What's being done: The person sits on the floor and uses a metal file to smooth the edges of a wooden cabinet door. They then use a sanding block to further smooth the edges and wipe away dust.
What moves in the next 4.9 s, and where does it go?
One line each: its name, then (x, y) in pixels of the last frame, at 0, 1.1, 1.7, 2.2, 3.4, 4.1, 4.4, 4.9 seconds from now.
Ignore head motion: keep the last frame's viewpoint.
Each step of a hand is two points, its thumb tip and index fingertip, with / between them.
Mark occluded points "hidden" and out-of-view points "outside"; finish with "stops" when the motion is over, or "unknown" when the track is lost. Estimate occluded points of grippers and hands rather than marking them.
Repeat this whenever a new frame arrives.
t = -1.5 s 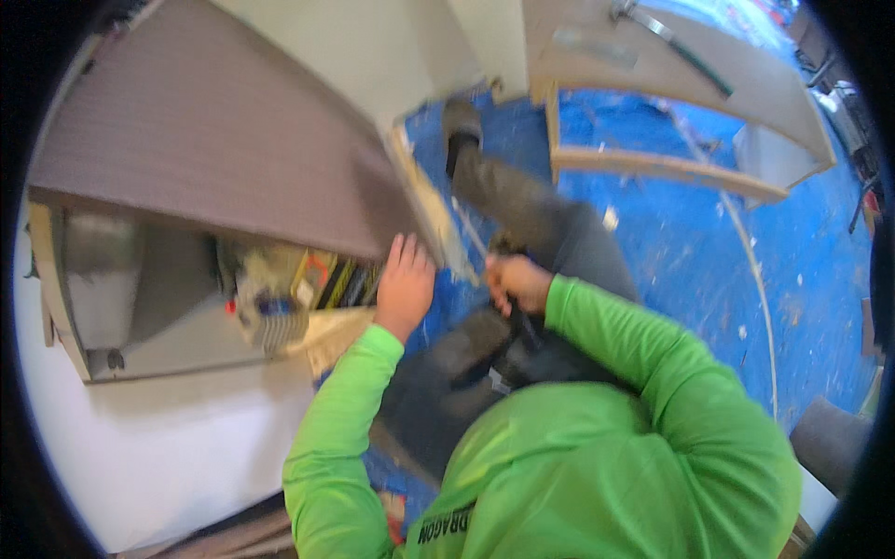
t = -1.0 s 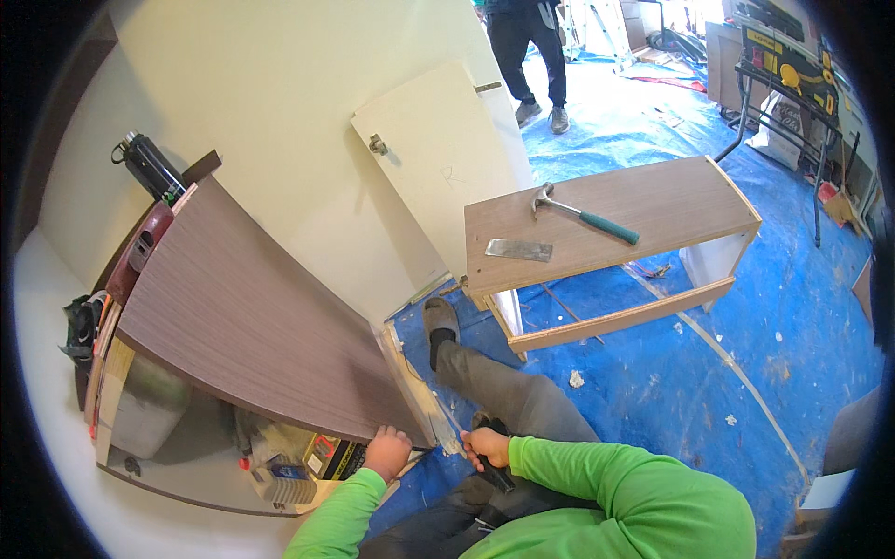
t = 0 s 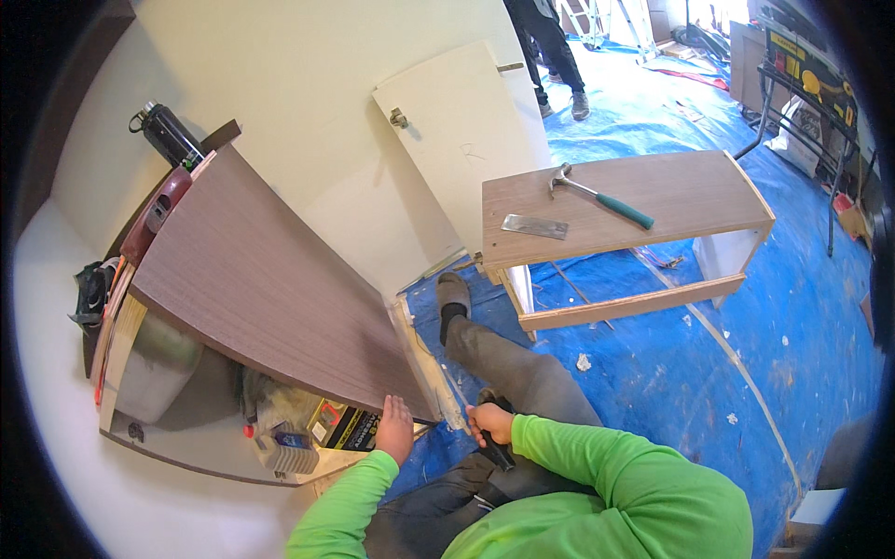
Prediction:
metal file with black handle: (477, 422) (472, 413) (478, 406) (481, 407) (481, 409) (482, 406) (475, 398) (355, 402)
left hand: (408, 425)/(403, 405) (435, 434)/(431, 418) (444, 451)/(442, 455) (214, 345)/(210, 351) (285, 361)/(277, 390) (324, 378)/(315, 404) (358, 398)/(353, 420) (377, 459)/(351, 433)
right hand: (464, 407)/(469, 423) (470, 407)/(475, 420) (472, 403)/(476, 417) (476, 404)/(479, 416) (476, 404)/(480, 417) (475, 401)/(480, 415) (471, 392)/(472, 409) (358, 410)/(356, 431)

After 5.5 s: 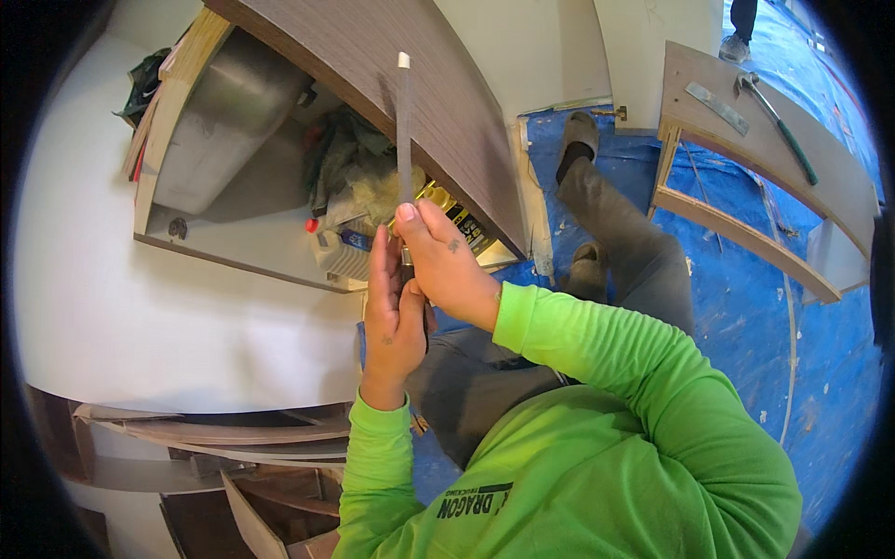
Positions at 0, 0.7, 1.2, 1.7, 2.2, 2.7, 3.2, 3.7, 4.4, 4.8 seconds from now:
metal file with black handle: (406, 198) (398, 201) (398, 184) (406, 183) (409, 201) (413, 207) (411, 191) (427, 194) (429, 217) (433, 223)
left hand: (413, 278)/(382, 228) (402, 271)/(378, 225) (402, 250)/(381, 206) (405, 246)/(389, 203) (416, 256)/(396, 214) (423, 261)/(393, 220) (418, 252)/(380, 211) (430, 246)/(390, 208) (438, 270)/(391, 231) (440, 274)/(396, 238)
right hand: (406, 205)/(399, 236) (401, 189)/(390, 229) (402, 168)/(393, 209) (408, 164)/(398, 203) (412, 183)/(403, 222) (420, 179)/(408, 219) (415, 170)/(405, 211) (431, 174)/(418, 213) (435, 197)/(420, 231) (440, 203)/(426, 242)

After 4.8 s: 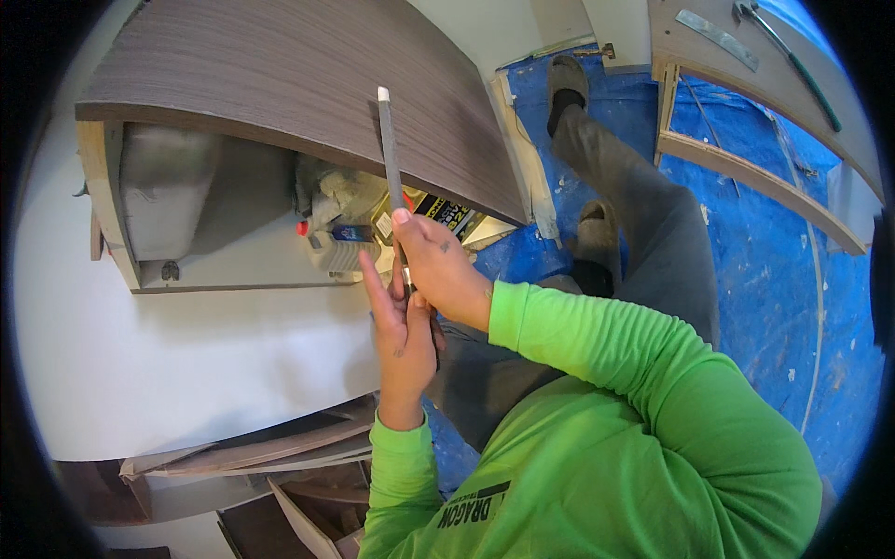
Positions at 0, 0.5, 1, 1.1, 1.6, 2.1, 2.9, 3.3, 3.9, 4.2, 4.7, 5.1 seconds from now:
metal file with black handle: (400, 226) (430, 207) (580, 221) (584, 224) (575, 221) (577, 221) (576, 226) (576, 228) (549, 133) (479, 61) (200, 27) (125, 43)
left hand: (417, 282)/(366, 248) (436, 266)/(387, 231) (431, 231)/(417, 179) (408, 200)/(395, 146) (456, 237)/(465, 191) (390, 219)/(399, 166) (380, 220)/(402, 175) (310, 197)/(327, 139) (460, 280)/(453, 267) (511, 295)/(499, 310) (533, 302)/(535, 297) (273, 242)/(254, 237)
right hand: (400, 205)/(397, 248) (428, 193)/(422, 228) (577, 203)/(565, 226) (581, 205)/(571, 228) (575, 201)/(569, 226) (575, 203)/(569, 227) (571, 209)/(568, 232) (571, 212)/(571, 235) (563, 153)/(558, 175) (492, 73)/(525, 99) (210, 30)/(274, 4) (143, 42)/(190, 3)

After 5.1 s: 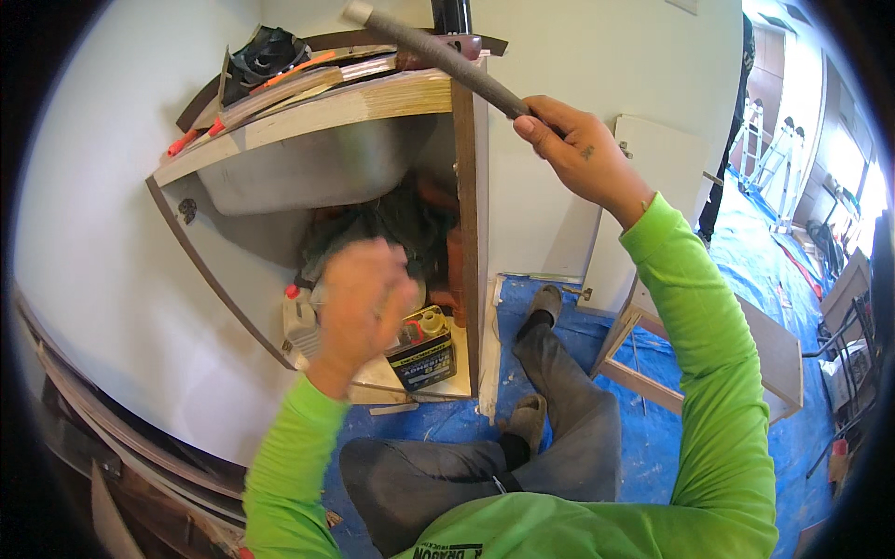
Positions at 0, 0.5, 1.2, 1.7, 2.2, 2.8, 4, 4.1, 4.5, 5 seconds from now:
metal file with black handle: (496, 95) (525, 171) (505, 246) (562, 129) (490, 82) (458, 87) (504, 88) (471, 80) (460, 72) (475, 90)
left hand: (414, 290)/(404, 275) (511, 164)/(488, 156) (430, 263)/(398, 264) (291, 224)/(297, 191) outside/(350, 21) (345, 11)/(353, 37) (322, 39)/(300, 36) stops
right hand: (518, 126)/(530, 135) (506, 188)/(524, 182) (549, 264)/(566, 242) (604, 171)/(615, 182) (523, 115)/(542, 131) (492, 108)/(504, 115) (520, 99)/(528, 126) (501, 93)/(512, 119) (485, 88)/(498, 111) (501, 109)/(519, 135)

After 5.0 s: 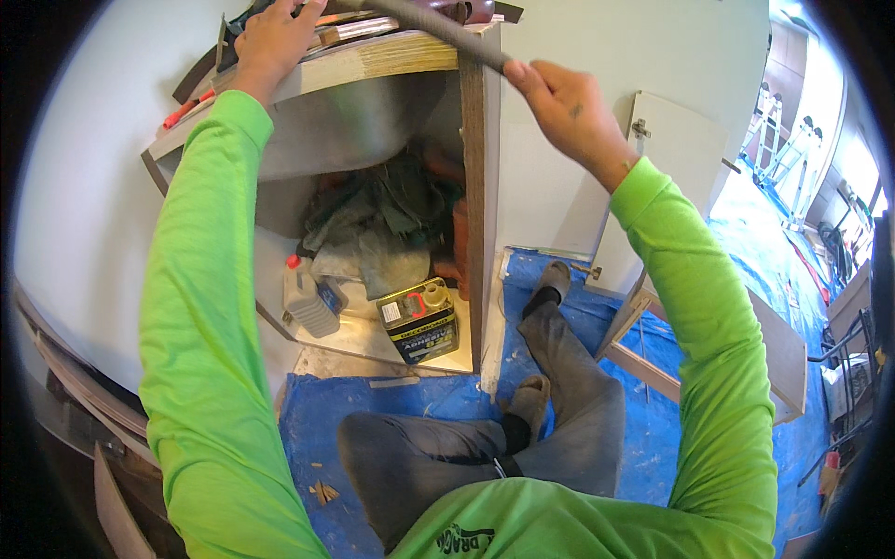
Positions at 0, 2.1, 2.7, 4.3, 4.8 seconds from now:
metal file with black handle: (482, 52) (505, 94) (502, 40) (494, 269) (481, 255)
right hand: (511, 72)/(530, 102) (521, 109)/(547, 141) (519, 61)/(542, 100) (511, 265)/(535, 265) (507, 260)/(528, 258)

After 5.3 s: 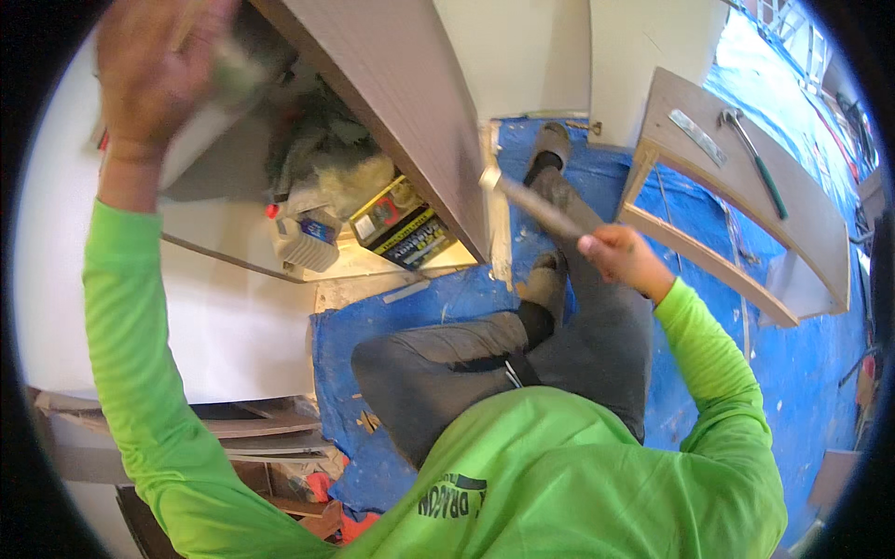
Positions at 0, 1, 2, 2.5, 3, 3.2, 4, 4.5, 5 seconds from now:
metal file with black handle: (571, 231) (611, 242) (410, 202) (376, 201) (391, 190) (383, 198) (379, 186) (357, 180) (347, 173)
left hand: (288, 43)/outside (467, 290)/(461, 280) (410, 277)/(390, 234) (373, 272)/(362, 234) (386, 249)/(380, 216) (377, 262)/(372, 228) (370, 246)/(369, 210) (346, 252)/(347, 213) (339, 250)/(342, 204)
right hand: (581, 241)/(599, 260) (607, 245)/(600, 262) (402, 229)/(418, 159) (370, 228)/(395, 147) (381, 205)/(405, 142) (374, 223)/(396, 153) (372, 203)/(396, 132) (345, 207)/(372, 126) (340, 201)/(368, 116)

